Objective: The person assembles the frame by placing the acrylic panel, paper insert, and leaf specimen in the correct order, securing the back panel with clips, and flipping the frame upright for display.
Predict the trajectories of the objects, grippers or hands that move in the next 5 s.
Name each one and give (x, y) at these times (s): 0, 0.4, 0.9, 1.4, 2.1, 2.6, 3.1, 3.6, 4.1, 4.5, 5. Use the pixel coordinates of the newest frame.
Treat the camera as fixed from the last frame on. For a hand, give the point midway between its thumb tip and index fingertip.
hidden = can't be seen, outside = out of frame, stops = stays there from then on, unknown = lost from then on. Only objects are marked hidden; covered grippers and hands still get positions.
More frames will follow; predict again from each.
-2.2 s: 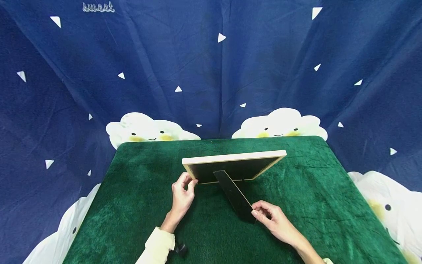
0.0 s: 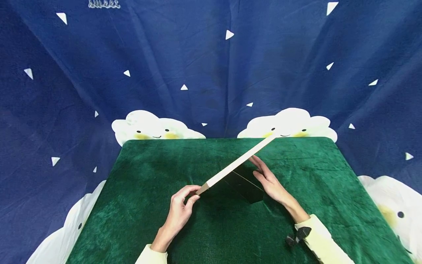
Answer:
left hand: (202, 192) (204, 195) (204, 194) (206, 196) (220, 202) (225, 203) (209, 174) (206, 165) (206, 157) (206, 160) (202, 168)
right hand: (254, 163) (261, 157) (267, 153) (253, 147) (261, 151) (256, 158) (261, 153) (263, 147) (267, 144) (276, 141) (279, 145)

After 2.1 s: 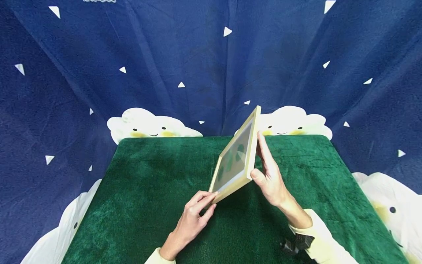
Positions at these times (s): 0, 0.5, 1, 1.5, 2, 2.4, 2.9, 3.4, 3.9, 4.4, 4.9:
left hand: (218, 200) (223, 201) (207, 172) (203, 163) (204, 155) (203, 159) (200, 167) (197, 169) (199, 167) (199, 164) (200, 159)
right hand: (259, 149) (255, 156) (260, 151) (262, 145) (265, 142) (274, 139) (276, 143) (267, 169) (265, 156) (263, 155) (262, 154)

